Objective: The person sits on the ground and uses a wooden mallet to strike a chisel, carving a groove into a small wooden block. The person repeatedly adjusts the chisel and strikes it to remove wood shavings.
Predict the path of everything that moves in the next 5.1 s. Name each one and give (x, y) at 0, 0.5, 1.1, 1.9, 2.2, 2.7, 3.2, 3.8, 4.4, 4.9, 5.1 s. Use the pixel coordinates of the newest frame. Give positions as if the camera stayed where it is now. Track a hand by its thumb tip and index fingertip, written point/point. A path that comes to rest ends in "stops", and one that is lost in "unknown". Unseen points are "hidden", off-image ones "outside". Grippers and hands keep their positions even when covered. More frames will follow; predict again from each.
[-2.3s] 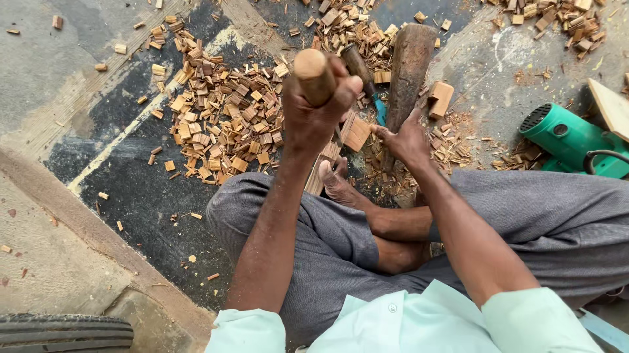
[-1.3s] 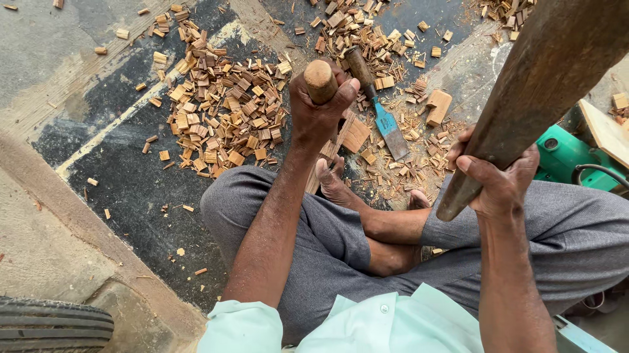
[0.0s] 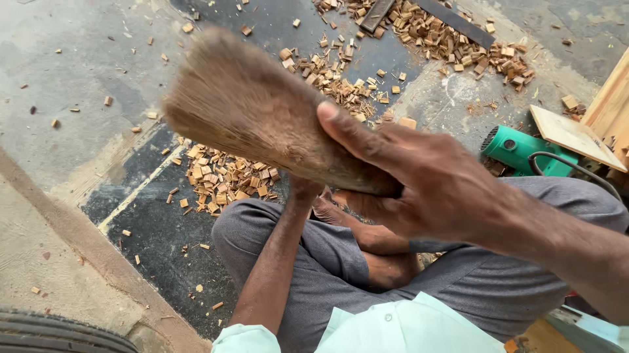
wooden mallet: (290, 132) (373, 154) (375, 149) (375, 155) (367, 68) (400, 26) (344, 9) (378, 117) (357, 116) (364, 125) (366, 126)
narrow chisel with dark blade: (283, 129) (265, 119) (280, 89) (271, 99) (297, 97) (307, 108) (309, 106) (236, 80) (248, 143) stops
wide chisel with teal blade: (345, 134) (345, 134) (345, 134) (345, 134) (345, 134) (345, 134) (345, 134) (345, 134) (317, 115) (269, 131) (264, 126)
left hand: (333, 150)/(321, 141) (279, 110)/(274, 103) (290, 71)/(289, 76) (274, 76)/(272, 81) (317, 79)/(308, 72) (326, 95)/(316, 84) (329, 96)/(322, 91) (257, 67)/(240, 64) (293, 95)/(267, 94) (288, 120)/(281, 127) (283, 114)/(277, 122)
right hand: (354, 209)/(347, 130) (370, 190)/(391, 140) (369, 170)/(379, 155) (370, 173)/(379, 157) (378, 118)/(397, 59) (355, 60)/(370, 28) (320, 62)/outside (374, 124)/(395, 92) (326, 134)/(324, 132) (358, 150)/(380, 126) (357, 145)/(369, 136)

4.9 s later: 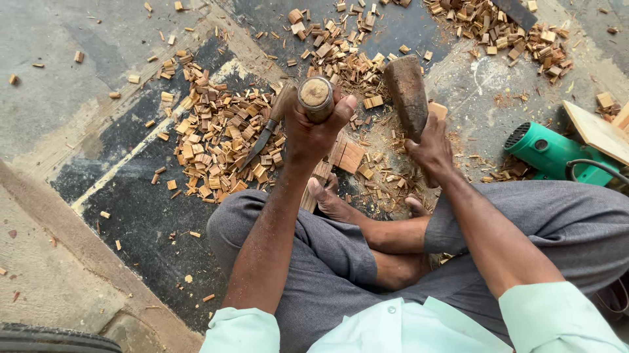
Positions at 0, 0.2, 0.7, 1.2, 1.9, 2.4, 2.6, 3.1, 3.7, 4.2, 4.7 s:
wooden mallet: (412, 110) (420, 112) (535, 82) (625, 71) (628, 39) (511, 121) (514, 128) (603, 150) (456, 95) (617, 59) (486, 104)
wide chisel with teal blade: (317, 113) (313, 105) (336, 100) (358, 114) (365, 131) (342, 107) (339, 115) (354, 119) (357, 126) (364, 135) (362, 139)
left hand: (352, 101)/(341, 109) (346, 93)/(336, 102) (367, 94)/(360, 99) (391, 107)/(380, 101) (398, 128)/(388, 120) (372, 102)/(357, 102) (370, 108)/(356, 114) (384, 116)/(374, 112) (387, 126)/(380, 114) (399, 128)/(388, 122) (396, 144)/(388, 129)
right hand: (403, 140)/(432, 113) (410, 135)/(421, 125) (477, 142)/(494, 106) (496, 119)/(549, 29) (510, 146)/(549, 82) (488, 183)/(563, 78) (481, 189)/(554, 96) (499, 182)/(568, 72) (494, 170)/(485, 79) (500, 165)/(593, 6) (494, 183)/(490, 132)

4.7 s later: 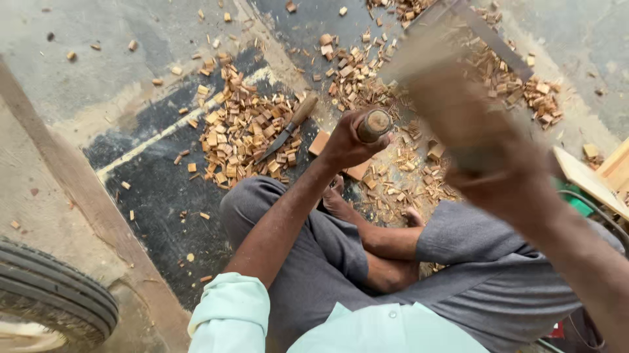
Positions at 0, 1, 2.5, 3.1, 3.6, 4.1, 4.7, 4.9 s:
wooden mallet: (462, 113) (430, 129) (430, 180) (445, 180) (491, 134) (492, 143) (537, 117) (419, 99)
wide chisel with teal blade: (366, 132) (312, 102) (336, 112) (343, 108) (340, 112) (340, 108) (349, 114) (347, 115)
left hand: (392, 141)/(387, 129) (339, 89)/(331, 87) (365, 110)/(357, 113) (371, 107)/(362, 108) (366, 111)/(358, 113) (368, 109)/(362, 109) (377, 114)/(368, 115) (374, 115)/(368, 110)
right hand: (463, 171)/(464, 134) (430, 173)/(457, 96) (412, 204)/(429, 174) (424, 207)/(444, 175) (449, 186)/(477, 145) (451, 189)/(476, 146) (477, 162)/(500, 134) (448, 155)/(470, 75)

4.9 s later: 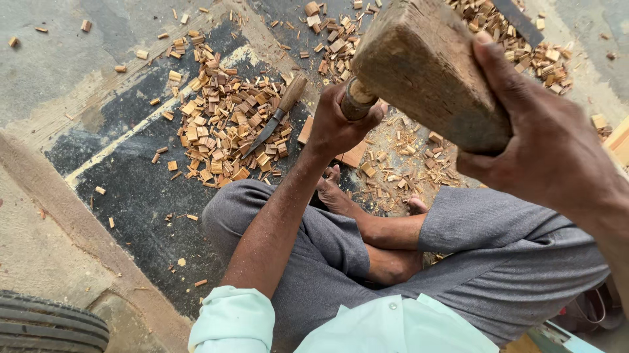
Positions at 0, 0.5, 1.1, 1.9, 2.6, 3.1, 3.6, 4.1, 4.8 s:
wooden mallet: (442, 88) (582, 64) (447, 88) (463, 177) (446, 191) (518, 144) (598, 153) (452, 75) (460, 76)
wide chisel with teal blade: (354, 108) (359, 108) (345, 117) (326, 89) (324, 111) (344, 106) (338, 103) (352, 104) (356, 101)
left hand: (386, 108)/(378, 101) (393, 112)/(381, 107) (382, 124)/(375, 113) (366, 90)/(359, 90) (361, 106)/(348, 108) (378, 107)/(367, 105) (375, 101)/(364, 98) (383, 111)/(380, 101) (387, 112)/(380, 101)
right hand: (476, 155)/(509, 59) (472, 135)/(534, 39) (456, 156)/(491, 48) (449, 215)/(489, 138) (428, 219)/(454, 162) (476, 195)/(516, 139) (596, 196)/(582, 138) (504, 144)/(554, 43) (475, 151)/(515, 27)

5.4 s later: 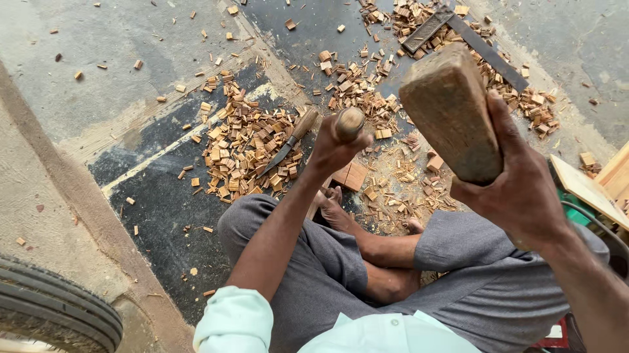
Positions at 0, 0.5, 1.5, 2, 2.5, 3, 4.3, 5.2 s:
wooden mallet: (462, 127) (418, 129) (438, 157) (413, 195) (407, 194) (422, 200) (411, 201) (430, 188)
narrow chisel with dark blade: (292, 140) (292, 140) (292, 140) (292, 140) (292, 140) (292, 140) (345, 123) (346, 150)
wide chisel with teal blade: (343, 132) (357, 152) (363, 113) (273, 134) (268, 141) stops
grooved wooden piece: (319, 196) (319, 196) (319, 196) (319, 196) (323, 172) (356, 183) (330, 178) (330, 178)
left hand: (367, 141)/(358, 140) (378, 160)/(374, 153) (388, 111)/(380, 108) (327, 95)/(298, 84) (332, 172)/(317, 173) (353, 187)/(338, 180) (366, 114)/(358, 105) (371, 134)/(366, 133)
right hand: (462, 189)/(501, 98) (435, 188)/(447, 109) (428, 191)/(451, 124) (401, 199)/(412, 171) (382, 180)/(389, 145) (381, 186)/(381, 170) (394, 203)/(435, 174) (419, 196)/(447, 165)

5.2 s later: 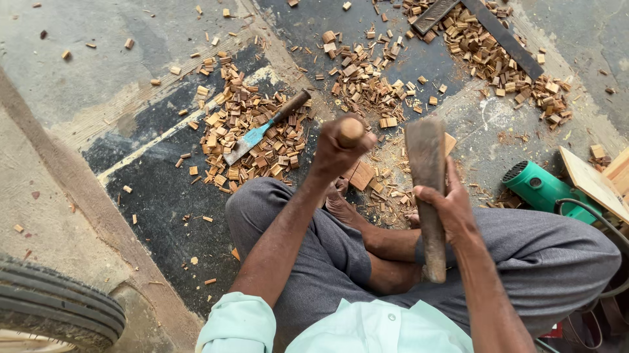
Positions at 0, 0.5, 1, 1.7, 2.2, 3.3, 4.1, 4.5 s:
wooden mallet: (429, 186) (372, 123) (382, 159) (433, 188) (419, 208) (467, 133) (501, 79) (437, 179)
narrow chisel with dark blade: (344, 144) (322, 149) (335, 162) (347, 150) (332, 116) (333, 140) (338, 138) (373, 101)
left hand: (370, 131)/(364, 130) (352, 140)/(343, 138) (361, 158)/(352, 149) (384, 133)/(374, 133) (368, 101)/(353, 100) (363, 118)/(349, 121) (370, 132)/(359, 126) (400, 104)/(393, 106)
right hand: (417, 195)/(448, 162) (379, 173)/(384, 102) (396, 202)/(383, 112) (420, 201)/(463, 146) (409, 210)/(439, 179) (439, 165)/(497, 97) (422, 144)/(464, 69) (430, 183)/(453, 153)

